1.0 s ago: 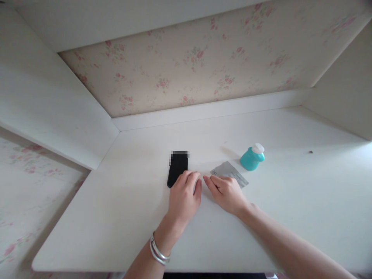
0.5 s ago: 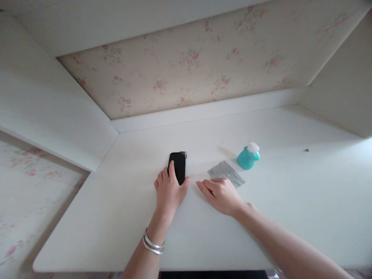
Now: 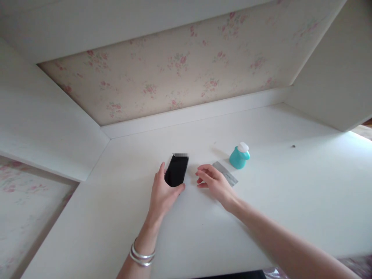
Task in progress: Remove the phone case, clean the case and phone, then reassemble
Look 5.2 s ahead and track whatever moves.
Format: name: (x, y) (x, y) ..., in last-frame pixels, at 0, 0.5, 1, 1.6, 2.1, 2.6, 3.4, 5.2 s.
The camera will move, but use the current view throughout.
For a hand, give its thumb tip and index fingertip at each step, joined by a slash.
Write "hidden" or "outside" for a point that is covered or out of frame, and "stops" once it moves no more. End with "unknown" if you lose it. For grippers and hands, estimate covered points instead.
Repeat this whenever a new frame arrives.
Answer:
black smartphone in a dark case: (177, 170) (205, 180) (212, 177) (210, 176) (206, 174) (201, 179) stops
left hand: (181, 183)/(163, 163) (198, 190)/(188, 169) (205, 197)/(207, 183) (198, 188)/(202, 180) (213, 204)/(211, 197) (216, 211)/(214, 206) (216, 213)/(216, 210) (206, 205)/(205, 214)
right hand: (198, 170)/(197, 172) (216, 156)/(210, 162) (222, 155)/(215, 161) (220, 157)/(213, 164) (220, 156)/(215, 159) (212, 159)/(207, 161) (216, 161)/(210, 162) (209, 161)/(199, 167)

